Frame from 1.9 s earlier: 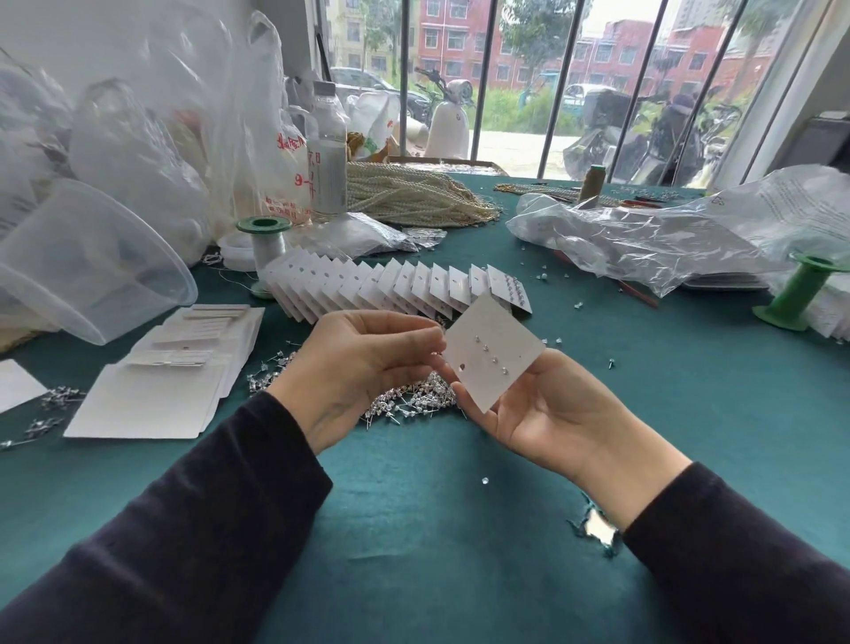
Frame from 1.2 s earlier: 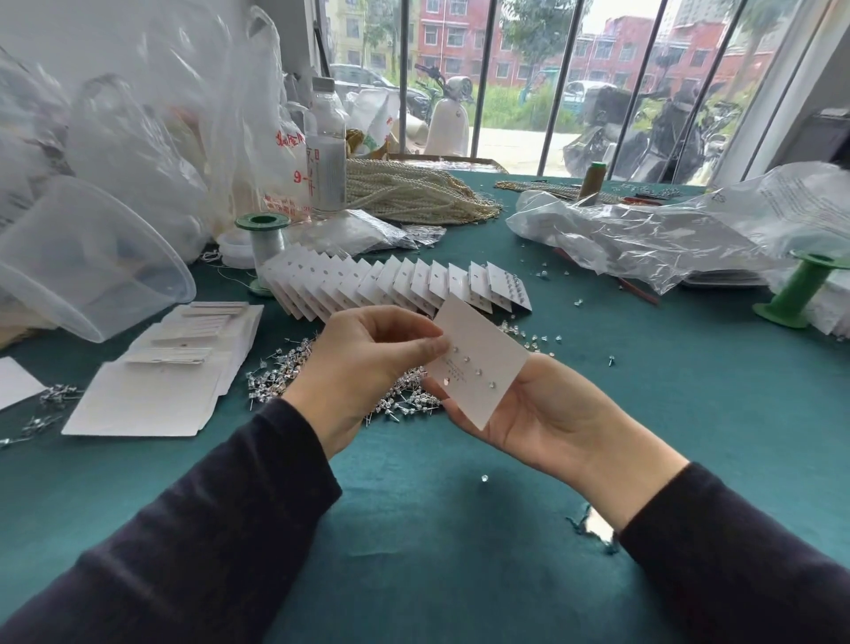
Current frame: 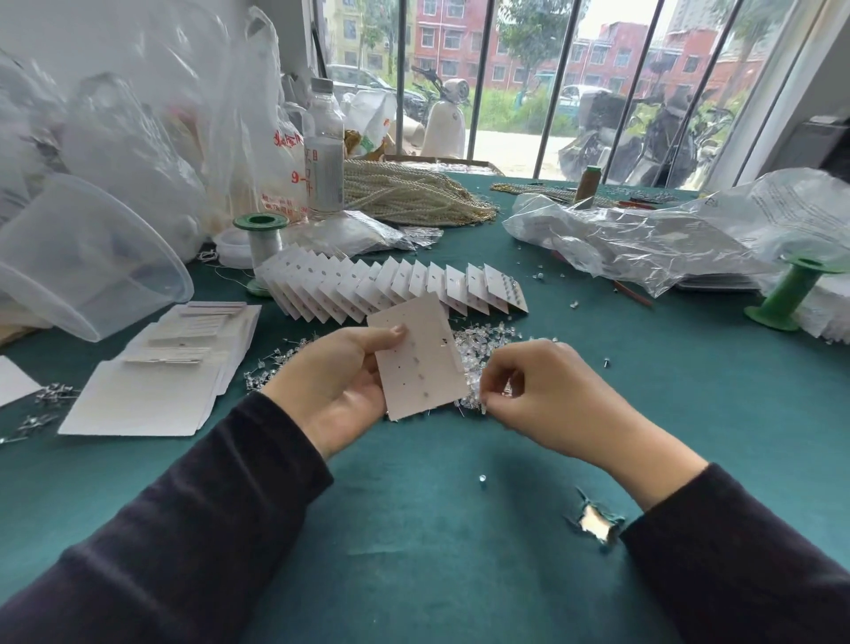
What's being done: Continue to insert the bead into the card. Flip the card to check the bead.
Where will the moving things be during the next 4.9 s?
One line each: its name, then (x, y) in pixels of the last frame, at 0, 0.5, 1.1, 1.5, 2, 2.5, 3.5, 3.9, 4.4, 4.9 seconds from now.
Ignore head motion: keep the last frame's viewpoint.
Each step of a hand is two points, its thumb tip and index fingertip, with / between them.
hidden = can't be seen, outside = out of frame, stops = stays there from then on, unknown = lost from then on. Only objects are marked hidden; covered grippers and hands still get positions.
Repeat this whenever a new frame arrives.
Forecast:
white earring card with studs: (417, 357) (445, 397) (444, 412) (446, 417) (452, 418) (447, 420) (518, 334) (518, 338) (509, 343) (507, 343)
left hand: (408, 337)/(417, 325) (436, 368)/(439, 367) (442, 370)/(454, 381) (432, 368)/(437, 399) (439, 367)/(436, 395) (437, 373)/(422, 393) (417, 347)/(408, 348) (434, 339)/(445, 349) (436, 335)/(445, 332) (453, 343)/(451, 350)
right hand: (488, 392)/(483, 403) (499, 344)/(496, 345) (454, 384)/(454, 392) (458, 380)/(452, 398) (455, 383)/(448, 399) (450, 379)/(445, 390) (500, 335)/(495, 314) (501, 345)/(496, 323) (493, 341)/(474, 328) (494, 346)/(477, 326)

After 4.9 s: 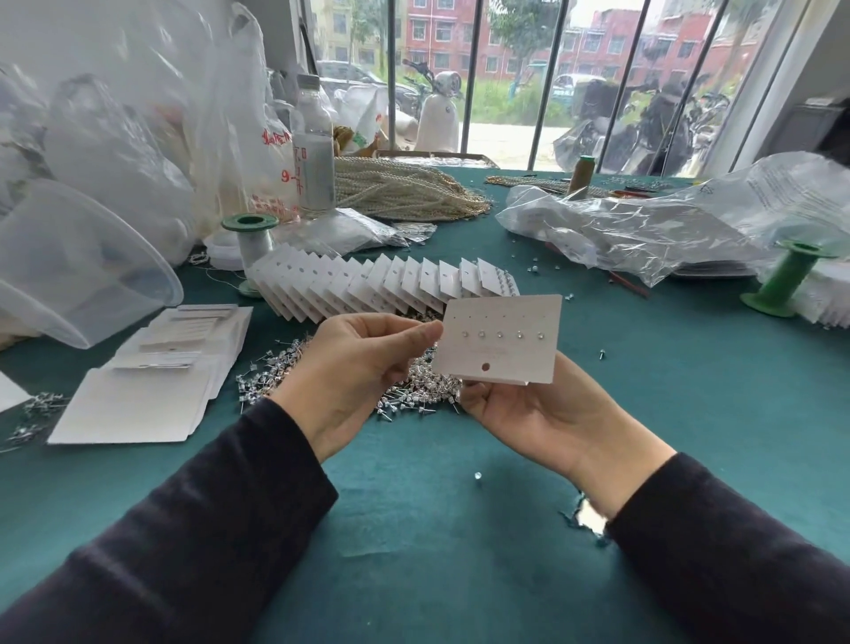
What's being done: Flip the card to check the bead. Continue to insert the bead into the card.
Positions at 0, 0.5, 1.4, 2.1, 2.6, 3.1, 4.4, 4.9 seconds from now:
white earring card with studs: (498, 339) (488, 345) (482, 349) (447, 391) (402, 373) (415, 392) (434, 433) (433, 434)
left hand: (443, 340)/(441, 347) (439, 332)/(438, 342) (450, 337)/(435, 344) (443, 317)/(460, 349) (374, 329)/(379, 327) (395, 347)/(397, 340) (435, 370)/(444, 391) (432, 369)/(440, 376)
right hand: (485, 341)/(468, 322) (477, 340)/(456, 326) (468, 349)/(444, 331) (451, 356)/(441, 359) (511, 358)/(491, 356) (503, 403)/(499, 412) (443, 374)/(442, 381) (441, 376)/(440, 384)

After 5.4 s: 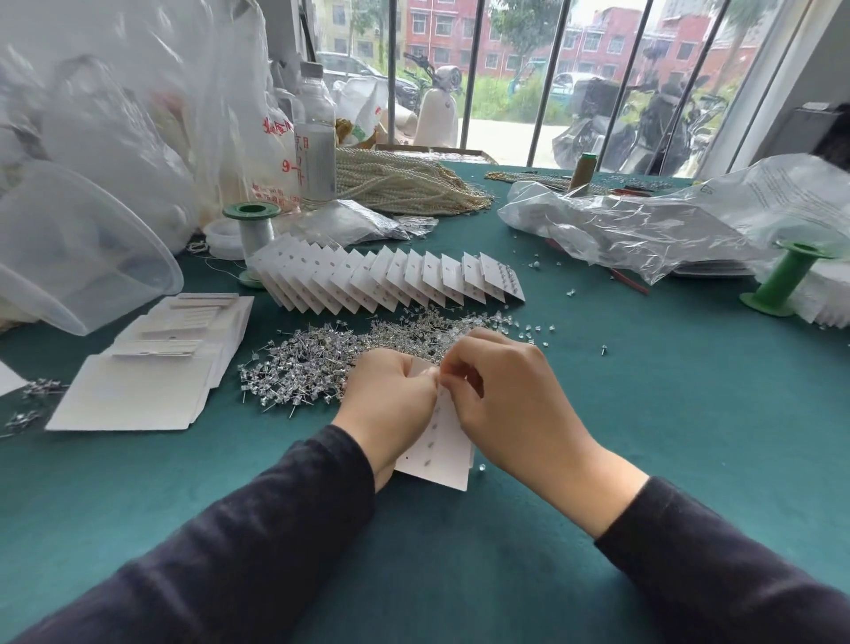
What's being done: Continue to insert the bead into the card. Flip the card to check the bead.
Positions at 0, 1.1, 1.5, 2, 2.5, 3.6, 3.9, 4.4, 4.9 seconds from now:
white earring card with studs: (437, 430) (453, 388) (489, 368) (501, 391) (492, 403) (478, 406) (475, 362) (435, 343) (446, 343)
left hand: (437, 365)/(447, 370) (434, 305)/(454, 357) (297, 384)/(270, 382) (275, 382)/(282, 390) (391, 315)/(388, 320) (460, 348)/(453, 352) (461, 351)/(464, 365) (396, 353)/(396, 350) (395, 369)/(400, 362)
right hand: (447, 371)/(445, 380) (462, 348)/(450, 353) (473, 343)/(467, 332) (480, 320)/(430, 361) (465, 334)/(415, 367) (438, 330)/(421, 347) (421, 369)/(429, 315) (524, 376)/(524, 377) (506, 357)/(497, 365)

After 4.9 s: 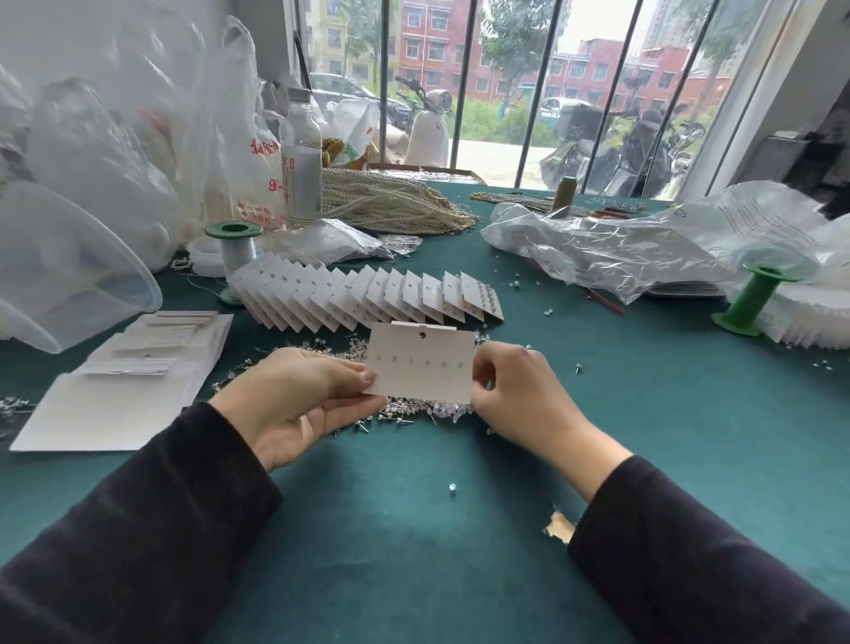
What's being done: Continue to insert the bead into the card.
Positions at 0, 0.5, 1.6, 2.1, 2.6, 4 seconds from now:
white earring card with studs: (420, 363) (443, 392) (414, 389) (408, 395) (409, 398) (414, 402)
left hand: (369, 388)/(374, 381) (398, 404)/(395, 408) (401, 408)/(407, 408) (397, 412)/(406, 413) (395, 408)/(411, 411) (408, 407)/(410, 417)
right hand: (481, 376)/(471, 384) (488, 333)/(483, 336) (405, 392)/(403, 401) (403, 400)/(403, 410) (409, 401)/(403, 409) (418, 406)/(407, 417)

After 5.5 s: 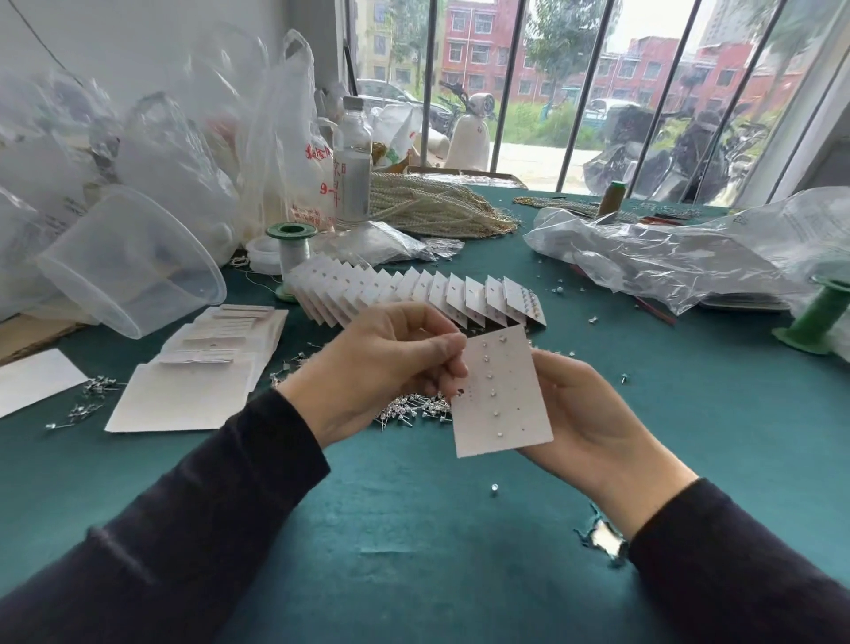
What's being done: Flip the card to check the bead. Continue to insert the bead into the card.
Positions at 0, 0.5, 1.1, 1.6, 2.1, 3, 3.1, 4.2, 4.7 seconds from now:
white earring card with studs: (497, 392) (499, 393) (481, 391) (470, 393) (486, 369) (394, 317) (412, 328) (473, 406) (472, 410)
left hand: (467, 349)/(462, 350) (491, 382)/(500, 386) (480, 369)/(486, 375) (477, 355)/(476, 354) (496, 372)/(498, 339) (367, 323)/(378, 306) (387, 335)/(398, 319) (438, 393)/(450, 391) (441, 396)/(446, 393)
right hand: (500, 347)/(451, 343) (488, 361)/(467, 342) (482, 352)/(481, 349) (485, 356)/(476, 350) (495, 358)/(498, 348) (499, 396)/(493, 381) (495, 388)/(488, 382) (513, 366)/(505, 362) (493, 353)/(485, 352)

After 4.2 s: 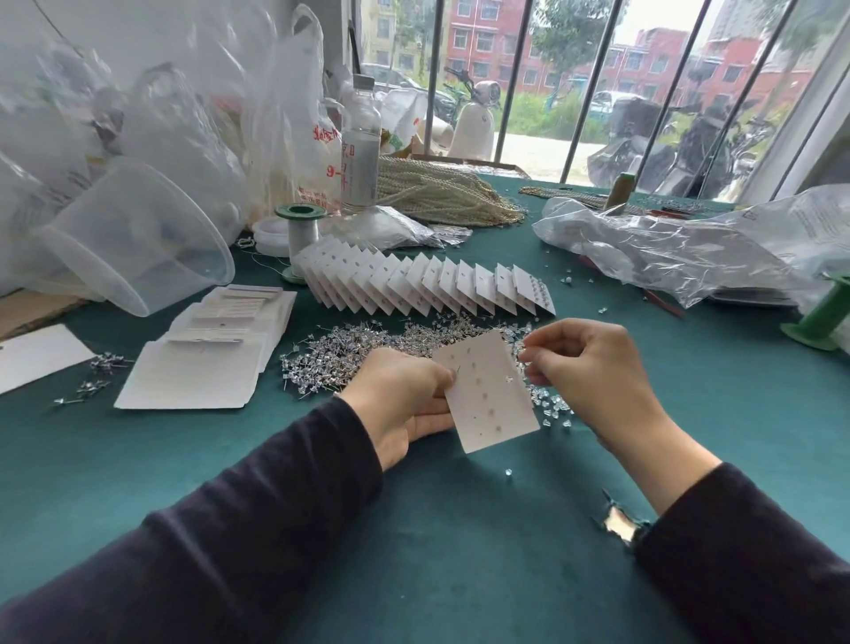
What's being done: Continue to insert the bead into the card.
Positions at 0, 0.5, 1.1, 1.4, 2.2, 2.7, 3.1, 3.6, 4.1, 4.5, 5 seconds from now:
white earring card with studs: (486, 392) (486, 396) (468, 383) (469, 386) (482, 398) (470, 404) (468, 401) (465, 405) stops
left hand: (451, 378)/(463, 376) (454, 381)/(460, 377) (434, 370)/(443, 362) (436, 370)/(444, 364) (454, 377)/(459, 375) (459, 378)/(458, 375) (457, 376)/(459, 373) (450, 384)/(463, 381) (452, 391)/(461, 385) (454, 385)/(467, 383) (458, 374)/(461, 376)
right hand: (526, 353)/(520, 348) (509, 338)/(502, 337) (526, 365)/(525, 369) (515, 386)/(517, 389) (509, 357)/(510, 354) (467, 375)/(460, 375) (473, 367)/(464, 368) (473, 367)/(469, 375) (475, 375)/(467, 383) (472, 372)/(468, 373) (465, 374)/(462, 382)

